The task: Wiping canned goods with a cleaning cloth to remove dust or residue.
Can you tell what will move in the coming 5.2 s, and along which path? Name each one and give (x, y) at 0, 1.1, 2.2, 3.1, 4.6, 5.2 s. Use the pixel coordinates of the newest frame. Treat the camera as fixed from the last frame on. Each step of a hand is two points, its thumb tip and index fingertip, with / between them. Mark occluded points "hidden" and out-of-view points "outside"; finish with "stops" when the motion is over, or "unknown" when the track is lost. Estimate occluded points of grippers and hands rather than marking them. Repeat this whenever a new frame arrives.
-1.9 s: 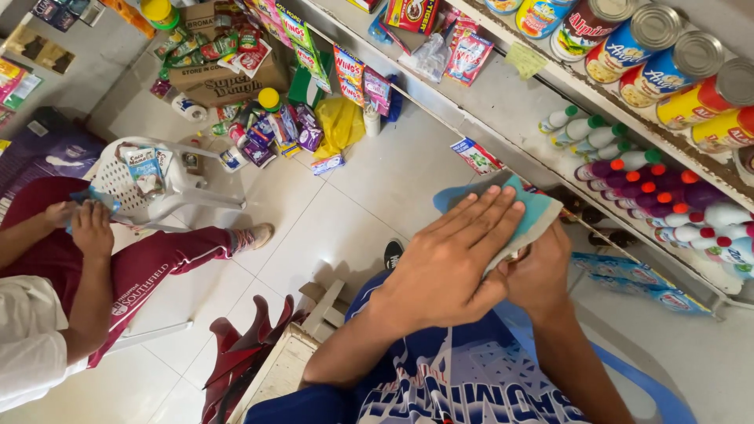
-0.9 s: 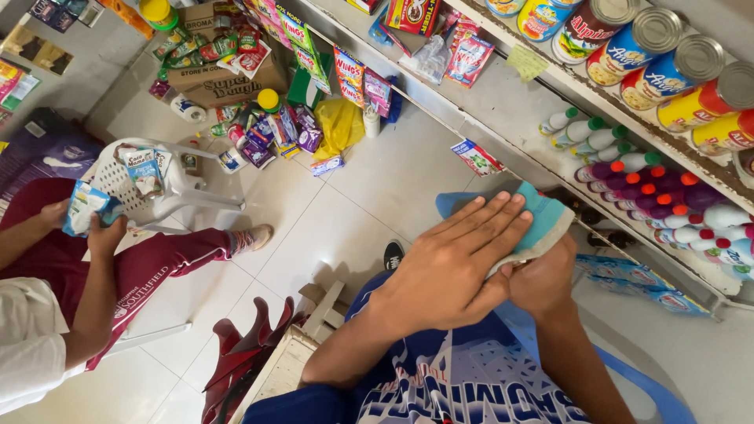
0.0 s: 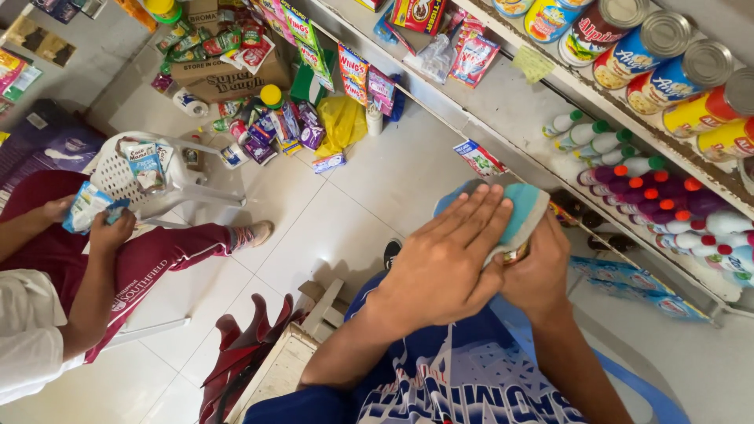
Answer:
teal and gray cleaning cloth: (518, 213) (526, 209) (531, 206) (522, 209) (542, 223) (531, 224)
orange-labeled beef loaf can: (514, 246) hidden (533, 242) (525, 240) hidden (535, 251)
left hand: (498, 258)/(503, 199) (507, 268)/(521, 218) (507, 266)/(517, 211) (502, 262)/(510, 204) (508, 280)/(534, 222) (500, 277)/(521, 225)
right hand: (495, 246)/(507, 209) (489, 232)/(512, 205) (499, 226)/(525, 208) (486, 230)/(515, 203) (499, 243)/(519, 223) (487, 247)/(528, 201)

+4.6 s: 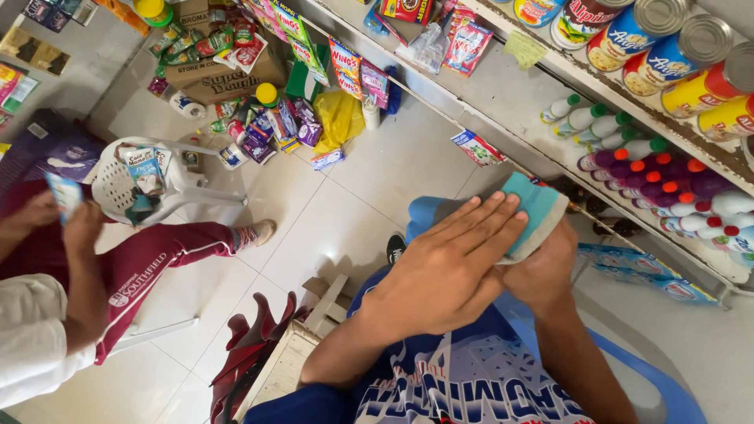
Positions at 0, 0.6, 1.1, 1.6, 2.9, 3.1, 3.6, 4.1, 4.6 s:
teal and gray cleaning cloth: (529, 212) (518, 214) (516, 213) (519, 223) (508, 215) (509, 212) (515, 217) (514, 217) (497, 207)
orange-labeled beef loaf can: hidden (527, 241) hidden hidden (514, 238) (513, 231) (511, 213) (509, 224) (507, 234)
left hand: (498, 271)/(521, 211) (489, 269)/(508, 215) (491, 267)/(508, 213) (489, 274)/(512, 218) (497, 262)/(499, 206) (502, 259)/(501, 204) (502, 262)/(504, 211) (503, 263)/(508, 210) (486, 242)/(492, 190)
right hand: (492, 234)/(510, 212) (480, 238)/(518, 190) (489, 233)/(505, 209) (485, 237)/(506, 213) (489, 231)/(504, 197) (495, 221)/(504, 198) (496, 219)/(512, 189) (489, 229)/(508, 197) (474, 241)/(502, 202)

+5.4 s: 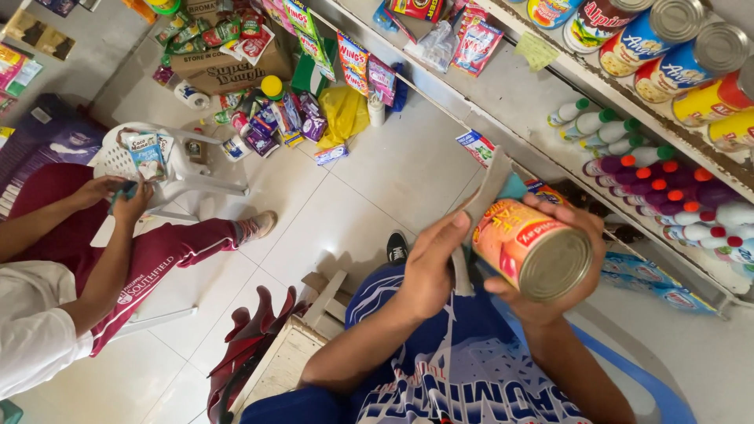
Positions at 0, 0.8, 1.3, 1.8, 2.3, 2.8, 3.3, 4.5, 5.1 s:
teal and gray cleaning cloth: (481, 210) (466, 206) (461, 235) (496, 225) (480, 229) (468, 234) (478, 234) (472, 229) (472, 226)
orange-labeled beef loaf can: (530, 249) (554, 214) (518, 230) (565, 219) (552, 224) (546, 239) (564, 234) (558, 236) (555, 237)
left hand: (463, 221)/(488, 197) (425, 199)/(456, 201) (452, 203)/(488, 198) (485, 269)/(506, 189) (461, 214)/(488, 213) (438, 196)/(506, 198) (442, 203)/(507, 203) (441, 202)/(494, 201) (443, 203)/(492, 203)
right hand: (489, 284)/(563, 209) (502, 233)/(598, 183) (476, 256)/(549, 195) (525, 236)/(606, 184) (511, 247)/(597, 186) (500, 266)/(589, 204) (517, 258)/(610, 201) (511, 262)/(604, 206) (509, 265)/(600, 204)

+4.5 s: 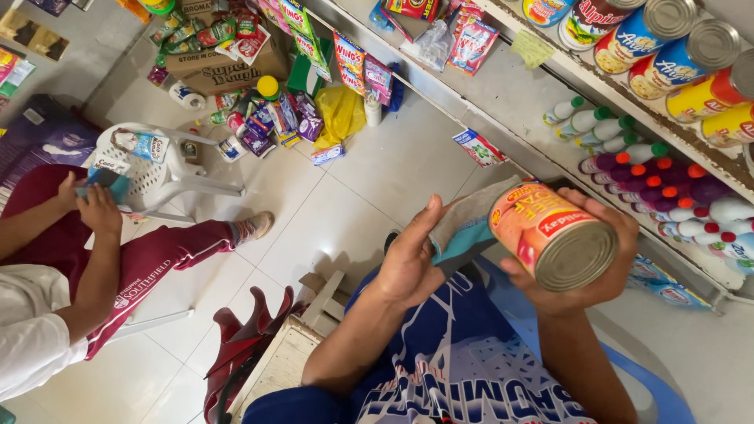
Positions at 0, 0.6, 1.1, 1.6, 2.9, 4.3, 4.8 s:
teal and gray cleaning cloth: (467, 228) (467, 225) (466, 229) (474, 229) (456, 234) (452, 235) (463, 227)
orange-labeled beef loaf can: (551, 234) (548, 236) (542, 226) (547, 223) (509, 254) (509, 252) (537, 230)
left hand: (435, 201)/(488, 200) (437, 202)/(486, 202) (446, 216)/(480, 198) (463, 239)/(483, 202) (455, 213)/(480, 220) (458, 210)/(491, 216) (451, 209)/(474, 223)
right hand: (505, 260)/(597, 204) (503, 263)/(593, 202) (498, 251)/(582, 192) (509, 242)/(589, 187) (463, 284)/(534, 219) (467, 272)/(543, 213) (490, 246)/(574, 195)

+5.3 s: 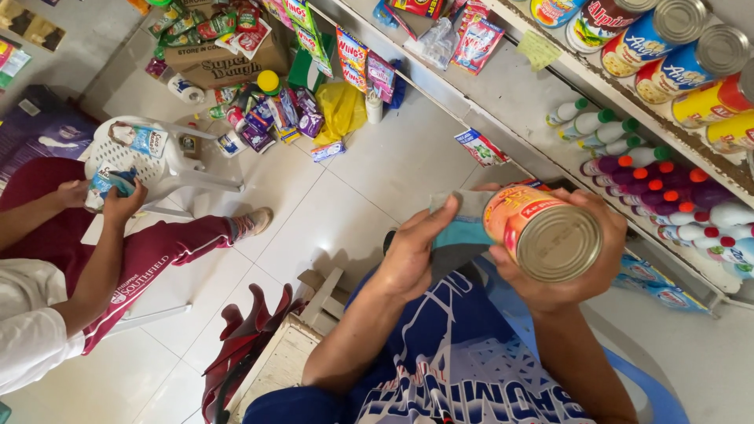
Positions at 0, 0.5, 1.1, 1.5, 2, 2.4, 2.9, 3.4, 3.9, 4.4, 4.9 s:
teal and gray cleaning cloth: (463, 225) (450, 219) (450, 222) (447, 212) (445, 213) (442, 227) (458, 202) (491, 194) (487, 194) (493, 196) (503, 199)
orange-labeled beef loaf can: (541, 232) (517, 241) (518, 233) (489, 253) (481, 253) (494, 248) (491, 224) (507, 214) (503, 220) (511, 214) (518, 226)
left hand: (446, 201)/(471, 219) (445, 196)/(486, 183) (444, 198)/(484, 186) (437, 196)/(478, 178) (436, 199)/(476, 184) (445, 204)/(482, 184) (462, 221)/(464, 162) (509, 239)/(512, 188) (503, 228)/(506, 202) (510, 238)/(520, 204) (519, 244)/(528, 202)
right hand: (493, 247)/(581, 197) (467, 262)/(547, 210) (473, 248)/(548, 201) (444, 274)/(515, 221) (437, 274)/(507, 223) (443, 274)/(520, 216) (453, 229)/(502, 187) (476, 212)/(507, 182) (464, 225)/(499, 190) (475, 213)/(504, 184) (478, 229)/(503, 192)

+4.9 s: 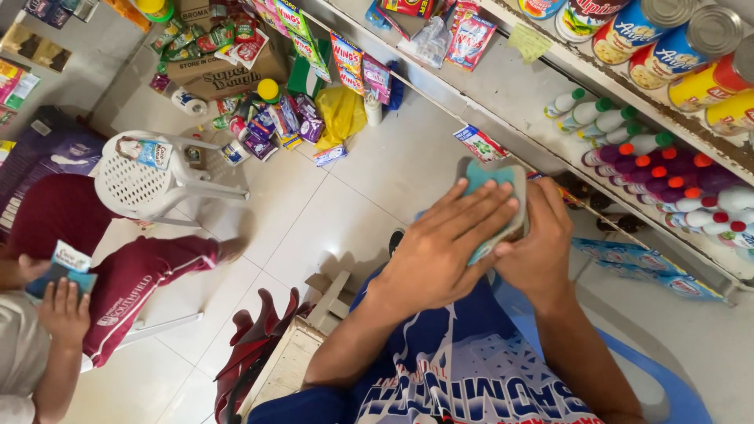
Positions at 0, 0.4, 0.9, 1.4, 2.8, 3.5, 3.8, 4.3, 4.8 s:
teal and gray cleaning cloth: (495, 198) (497, 199) (498, 202) (483, 212) (446, 206) (437, 193) (472, 203) (472, 207) (491, 228)
orange-labeled beef loaf can: (514, 224) (511, 226) (507, 229) (503, 231) (532, 225) (489, 213) (498, 228) (498, 226) (517, 216)
left hand: (513, 243)/(520, 200) (509, 249)/(518, 213) (509, 256)/(517, 221) (492, 253)/(499, 219) (426, 200)/(459, 205) (447, 213)/(464, 175) (479, 235)/(480, 168) (472, 264)/(470, 170) (514, 285)/(489, 191)
right hand: (473, 229)/(499, 190) (473, 244)/(494, 192) (465, 249)/(498, 191) (456, 251)/(486, 197) (498, 249)/(562, 180) (445, 239)/(493, 180) (492, 249)/(500, 195) (468, 283)/(514, 184) (526, 249)/(525, 173)

